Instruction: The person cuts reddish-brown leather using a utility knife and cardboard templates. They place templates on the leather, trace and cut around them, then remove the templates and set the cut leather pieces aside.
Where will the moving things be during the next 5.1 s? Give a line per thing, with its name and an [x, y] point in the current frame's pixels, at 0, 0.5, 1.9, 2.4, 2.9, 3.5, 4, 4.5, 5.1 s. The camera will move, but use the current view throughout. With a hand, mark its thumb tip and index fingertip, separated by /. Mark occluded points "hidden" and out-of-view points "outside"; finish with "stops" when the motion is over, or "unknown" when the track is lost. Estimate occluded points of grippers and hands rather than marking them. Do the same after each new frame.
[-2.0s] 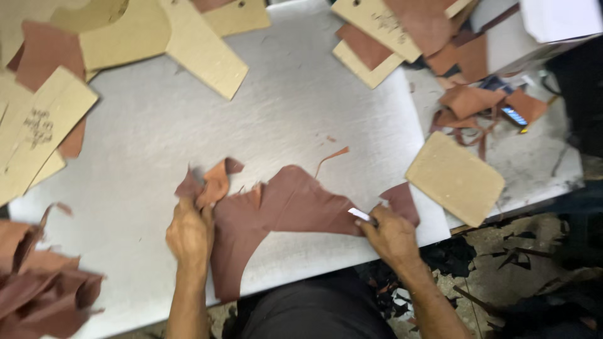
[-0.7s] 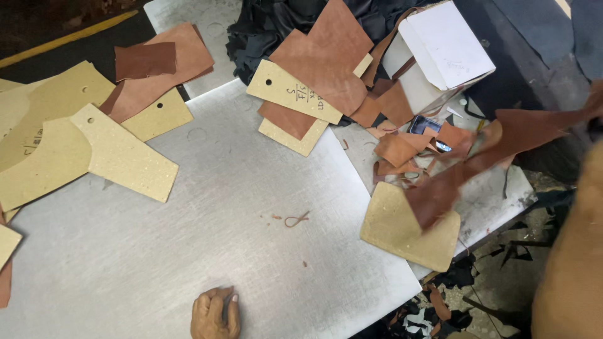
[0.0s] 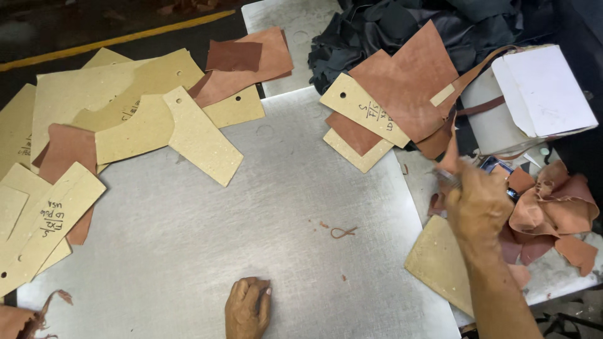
utility knife: [447, 176] [339, 297] [274, 331] [331, 219] [400, 197] [307, 316] outside [291, 296] [228, 297]
tan suede-side leather strip: [450, 155] [283, 330] [251, 309] [239, 292] [114, 277] stops
reddish-brown leather strip: hidden outside [210, 313] [231, 326] [231, 326] [216, 312] [232, 302] [226, 300] [226, 300]
tapered cardboard template marked F/S: [366, 110] [366, 110] [366, 110] [366, 110] [354, 136] [244, 314] stops
left hand: [267, 289]/[265, 282] [263, 338]/[269, 335] outside outside/[232, 311] outside/[153, 328] outside/[209, 338] outside/[211, 338] outside/[247, 335] outside/[257, 321]
right hand: [456, 184]/[454, 171] [328, 304]/[320, 297] outside/[266, 306] [329, 222]/[331, 205] [392, 159]/[393, 159] [305, 313]/[298, 298] outside/[279, 319] [294, 305]/[284, 286] [253, 296]/[229, 294]

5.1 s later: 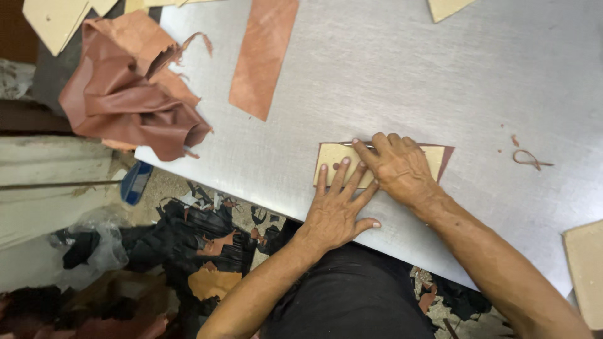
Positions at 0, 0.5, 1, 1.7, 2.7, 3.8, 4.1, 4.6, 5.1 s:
utility knife: [360, 143] [447, 158] [426, 209] [311, 175] [482, 203] [555, 126] [554, 134] outside outside
tan suede-side leather strip: [264, 55] [264, 55] [264, 55] [264, 55] [264, 55] [479, 110] [511, 140] outside outside
reddish-brown leather strip: [396, 145] [396, 145] [396, 145] [396, 145] [396, 145] [487, 152] [512, 120] outside outside
tapered cardboard template marked F/S: [377, 167] [375, 167] [370, 164] [389, 169] [380, 166] [400, 30] [400, 30] [400, 30] [411, 27]
left hand: [381, 226]/[377, 182] [369, 179]/[408, 158] [360, 183]/[414, 159] [367, 163]/[388, 168] [331, 164]/[388, 167] [436, 146]/[444, 125] [488, 212]/[483, 161] [481, 72]/[482, 66] [392, 23]/outside
right hand: [384, 157]/[364, 142] [457, 179]/[455, 159] [425, 235]/[434, 214] [312, 181]/[318, 168] [463, 204]/[445, 190] [525, 131]/[520, 127] [521, 134]/[515, 129] outside [602, 13]/outside

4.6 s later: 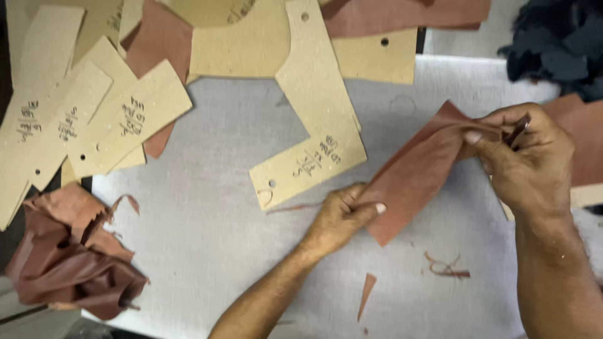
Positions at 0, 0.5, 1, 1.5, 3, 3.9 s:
utility knife: [517, 132] [487, 124] outside outside hidden [233, 324]
tan suede-side leather strip: [415, 174] [527, 126] [567, 206] [567, 206] [567, 206] hidden
reddish-brown leather strip: [433, 151] [528, 131] hidden hidden hidden hidden
tapered cardboard template marked F/S: [309, 167] [315, 164] [216, 168] [376, 304] hidden hidden
large reddish-brown leather hide: [75, 254] [75, 254] [75, 254] [75, 254] [75, 254] [62, 255]
left hand: [380, 205]/[383, 194] [296, 164]/[284, 113] [204, 188]/[198, 167] [332, 308]/[344, 287] [113, 43]/[119, 41] [84, 284]/[72, 273]
right hand: [475, 137]/[482, 134] [475, 134]/[480, 121] outside/[411, 331] outside outside [216, 322]/[219, 309]

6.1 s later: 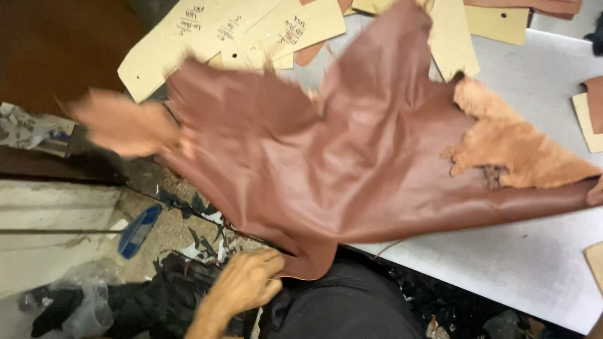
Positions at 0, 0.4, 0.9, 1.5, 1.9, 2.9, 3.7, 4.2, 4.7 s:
utility knife: hidden [565, 244] outside [368, 237] [409, 243] [532, 261] hidden hidden hidden
large reddish-brown leather hide: [339, 160] [384, 181] [413, 213] [288, 230] [251, 237] [398, 135] [369, 141] [372, 147] [389, 159]
left hand: [274, 278]/[272, 268] [266, 242]/[256, 227] [274, 177]/[261, 155] [173, 256]/[162, 268] [135, 217]/[139, 217] [242, 153]/[233, 151] [182, 142]/[181, 129] [296, 249]/[305, 244] [331, 177]/[319, 153]
right hand: [574, 217]/[587, 207] [545, 244]/[557, 241] [562, 332]/[575, 333] [385, 244]/[387, 242] [263, 254]/[268, 236] [515, 258]/[526, 274] unknown

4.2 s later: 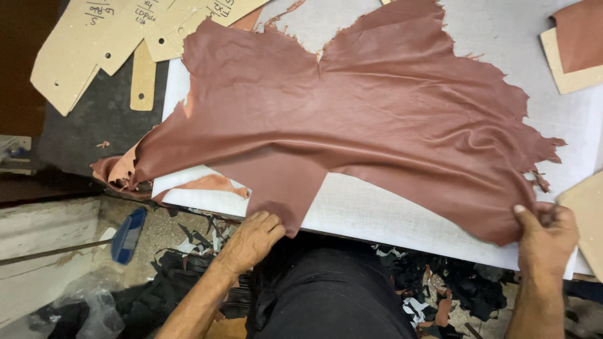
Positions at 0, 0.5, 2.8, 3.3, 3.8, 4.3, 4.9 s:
large reddish-brown leather hide: [330, 122] [346, 132] [338, 130] [335, 130] [333, 131] [327, 127] [331, 136]
left hand: [272, 237]/[280, 232] [292, 161]/[276, 138] [256, 213]/[251, 202] [203, 203]/[209, 195] [164, 174]/[149, 171] [140, 132]/[120, 135] [289, 186]/[293, 150]
right hand: [520, 210]/[534, 211] [510, 217]/[514, 213] [406, 106]/[437, 74] [363, 138]/[384, 101] [250, 208]/[257, 164] [251, 207]/[254, 166] [266, 225]/[258, 195]

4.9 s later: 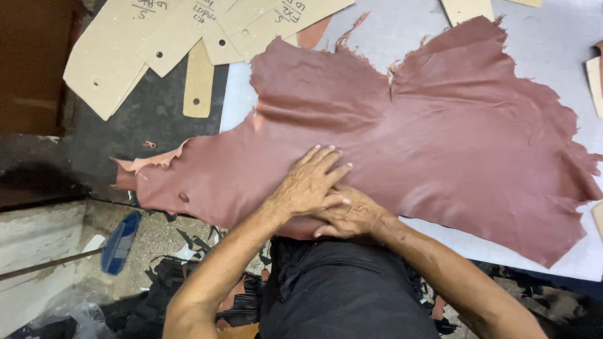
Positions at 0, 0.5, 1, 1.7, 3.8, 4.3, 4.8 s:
left hand: [344, 199]/[347, 163] [319, 89]/[311, 54] [329, 57]/[317, 47] [287, 147]/[262, 114] [479, 264]/[497, 225] [374, 167]/[358, 111] [365, 132]/[361, 106]
right hand: [316, 238]/[302, 205] [383, 129]/[387, 92] [384, 132]/[387, 94] [348, 151]/[368, 109] unknown

